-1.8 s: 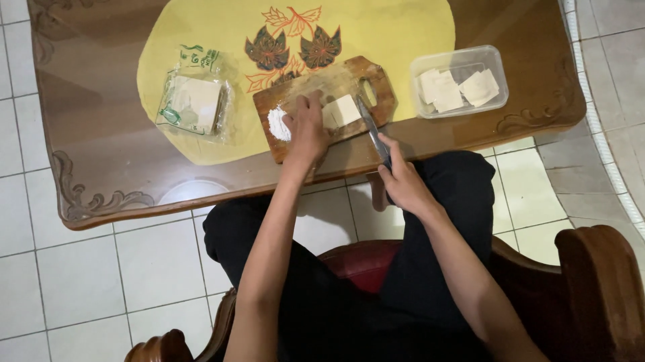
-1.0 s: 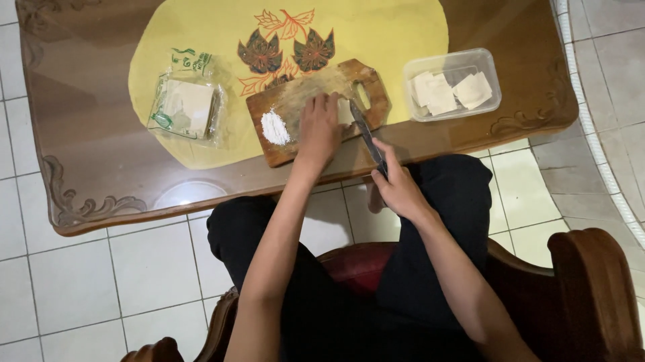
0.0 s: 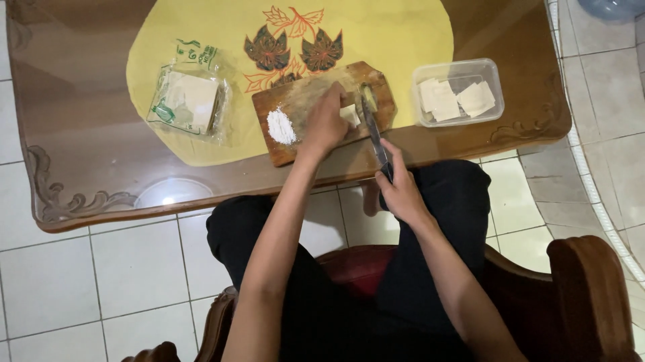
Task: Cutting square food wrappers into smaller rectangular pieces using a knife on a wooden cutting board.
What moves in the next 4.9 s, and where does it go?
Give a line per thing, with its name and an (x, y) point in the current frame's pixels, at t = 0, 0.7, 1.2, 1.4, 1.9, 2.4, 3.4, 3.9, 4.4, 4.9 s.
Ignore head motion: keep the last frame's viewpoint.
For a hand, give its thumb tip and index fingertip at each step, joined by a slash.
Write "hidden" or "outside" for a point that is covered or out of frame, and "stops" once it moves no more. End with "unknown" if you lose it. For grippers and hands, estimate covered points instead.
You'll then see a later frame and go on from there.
black-handled kitchen knife: (376, 137) (373, 146) (373, 150) (396, 143) (516, 85) (524, 103) (527, 108) (538, 127) (545, 112) (531, 114)
small stack of cut wrappers: (350, 116) (355, 126) (355, 128) (354, 126) (335, 114) (327, 116) (401, 122) (462, 98) hidden hidden
clear plastic container lid: (459, 92) (459, 92) (459, 92) (459, 92) (459, 92) (457, 88) (459, 99) (524, 82) (472, 99) (467, 101)
left hand: (351, 128)/(346, 104) (351, 131)/(354, 112) (352, 133)/(358, 115) (352, 130)/(360, 117) (342, 115)/(341, 104) (326, 112)/(324, 102) (405, 120)/(409, 108) (458, 93)/(460, 65) (352, 169)/(354, 151) (350, 171)/(356, 158)
right hand: (378, 173)/(380, 136) (373, 172)/(375, 141) (374, 167)/(385, 140) (391, 156)/(409, 127) (490, 112)/(490, 102) (499, 104)/(499, 111) (502, 118)/(498, 117) (529, 115)/(523, 121) (519, 113)/(519, 118) (512, 117)/(516, 117)

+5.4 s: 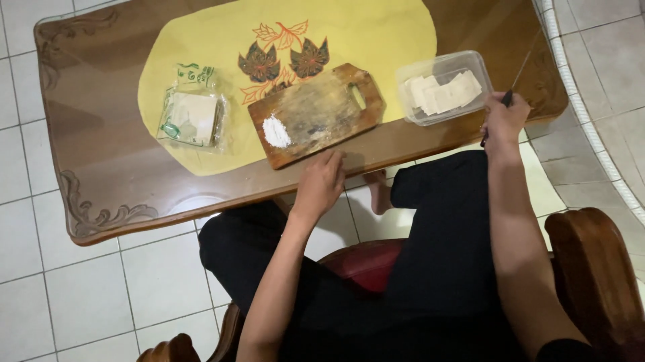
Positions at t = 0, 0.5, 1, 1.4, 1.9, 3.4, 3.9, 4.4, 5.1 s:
black-handled kitchen knife: (512, 88) (515, 91) (509, 90) (509, 88) (537, 85) (509, 76) stops
whole square wrapper sheet: hidden hidden hidden hidden hidden hidden (177, 109) (182, 106) (159, 111)
left hand: (339, 169)/(344, 157) (340, 170)/(343, 161) (340, 171)/(345, 162) (337, 168)/(340, 160) (213, 113)/(214, 102) (207, 113)/(213, 97) (202, 107)/(206, 93) (185, 101)/(174, 91) (140, 122)/(127, 122)
right hand: (488, 95)/(491, 96) (488, 99)/(488, 98) (484, 93)/(485, 97) (479, 94)/(485, 97) (518, 86)/(515, 89) (482, 87)/(480, 91) (480, 90)/(479, 91) (483, 86)/(480, 91) (483, 83)/(481, 90)

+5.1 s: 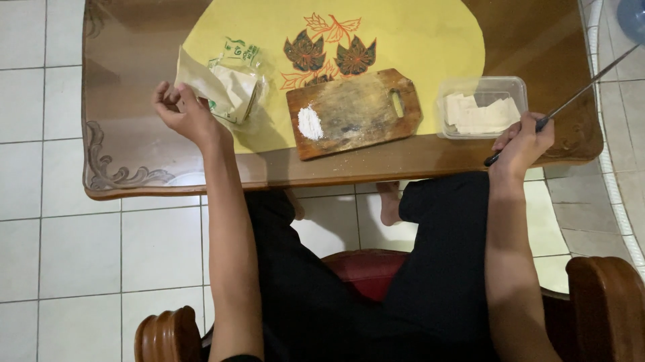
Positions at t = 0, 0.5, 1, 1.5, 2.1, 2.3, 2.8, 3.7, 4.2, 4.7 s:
black-handled kitchen knife: (559, 109) (471, 89) (415, 105) (439, 63) (414, 63) (364, 106) (339, 113) (337, 118) (353, 108) (347, 113)
whole square wrapper sheet: (202, 80) (322, 84) (373, 97) (379, 104) (348, 94) (338, 91) (335, 86) (325, 92) (329, 95) (351, 87)
left hand: (181, 87)/(169, 84) (291, 83)/(281, 71) (348, 94)/(336, 80) (342, 86)/(372, 82) (348, 118)/(358, 108) (333, 117)/(342, 100) (330, 116)/(337, 96) (320, 117)/(327, 100) (320, 122)/(325, 103) (328, 117)/(324, 72)
right hand: (528, 114)/(525, 120) (446, 104)/(454, 103) (390, 114)/(401, 118) (404, 87)/(419, 82) (411, 95)/(402, 105) (371, 136)/(369, 147) (356, 134)/(354, 153) (351, 133)/(354, 154) (370, 124)/(355, 142) (360, 128)/(353, 146)

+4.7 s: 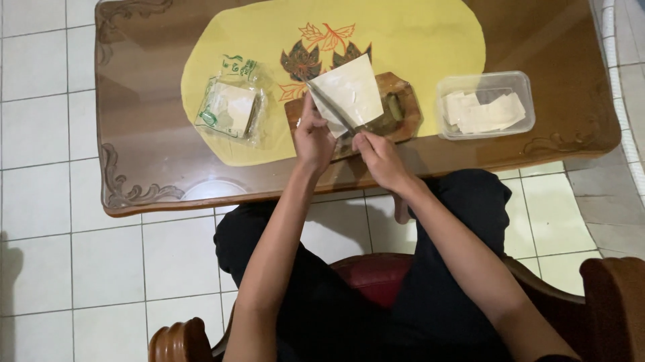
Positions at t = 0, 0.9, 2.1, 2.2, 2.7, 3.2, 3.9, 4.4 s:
whole square wrapper sheet: (347, 95) (342, 107) (327, 99) (325, 99) (328, 98) (321, 102) (327, 105) (327, 105)
left hand: (326, 126)/(319, 81) (336, 127)/(347, 110) (327, 124)/(323, 101) (327, 125)/(323, 100) (325, 127)/(324, 103) (324, 126)/(316, 99) (327, 127)/(312, 97) (324, 125)/(309, 100)
right hand: (357, 135)/(352, 153) (359, 135)/(357, 158) (360, 130)/(356, 137) (353, 138)/(347, 145) (352, 130)/(353, 161) (353, 131)/(352, 136) (351, 136)/(347, 150) (354, 128)/(353, 141)

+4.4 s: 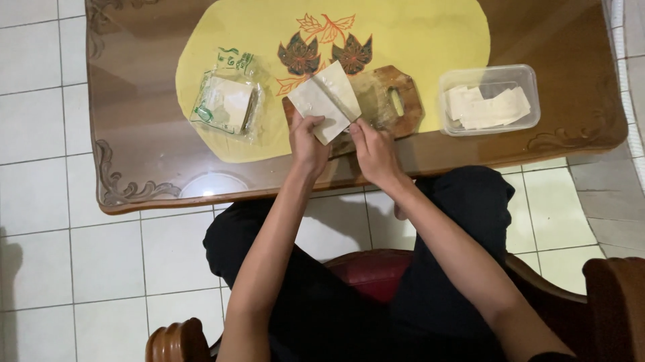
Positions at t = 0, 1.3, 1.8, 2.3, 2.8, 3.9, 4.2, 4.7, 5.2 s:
black-handled kitchen knife: (346, 114) (336, 119) (342, 115) (341, 116) (332, 121) (349, 108) (331, 123) (336, 117) (339, 117)
left hand: (323, 121)/(307, 95) (330, 124)/(323, 106) (328, 128)/(320, 110) (319, 128)/(314, 110) (335, 130)/(322, 101) (335, 126)/(324, 103) (331, 128)/(320, 102) stops
right hand: (354, 125)/(352, 138) (346, 117)/(357, 160) (349, 128)/(353, 134) (353, 128)/(344, 145) (347, 134)/(352, 146) (353, 119)/(355, 117) (343, 141)/(345, 146) (346, 132)/(353, 140) (347, 129)/(351, 135)

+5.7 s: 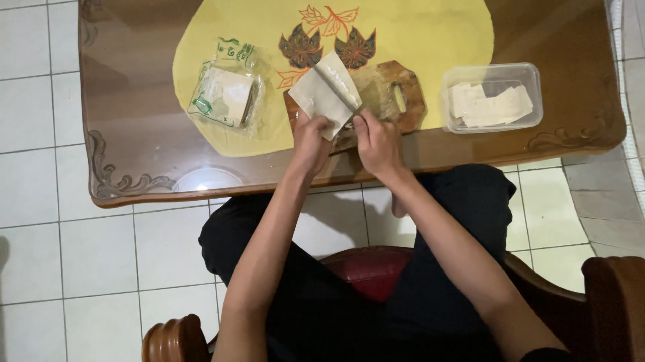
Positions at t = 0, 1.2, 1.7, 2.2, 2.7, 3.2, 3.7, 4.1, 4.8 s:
black-handled kitchen knife: (350, 106) (347, 111) (350, 102) (352, 100) (361, 98) (384, 94) (423, 75) (412, 74) (383, 95)
whole square wrapper sheet: (326, 95) (326, 98) (326, 100) (325, 99) (324, 96) (338, 104) (365, 116) (361, 128) (336, 97)
left hand: (332, 128)/(319, 95) (333, 127)/(322, 98) (339, 123)/(316, 83) (335, 120)/(309, 76) (330, 114)/(304, 74) (331, 98)/(327, 79) (338, 113)/(358, 110) (337, 103)/(368, 111) (325, 95)/(327, 86)
right hand: (357, 117)/(359, 130) (357, 123)/(351, 147) (363, 118)/(351, 140) (364, 119)/(352, 136) (369, 116)/(358, 131) (356, 120)/(368, 114) (388, 94)/(401, 84) (377, 104)/(392, 86) (358, 123)/(369, 113)

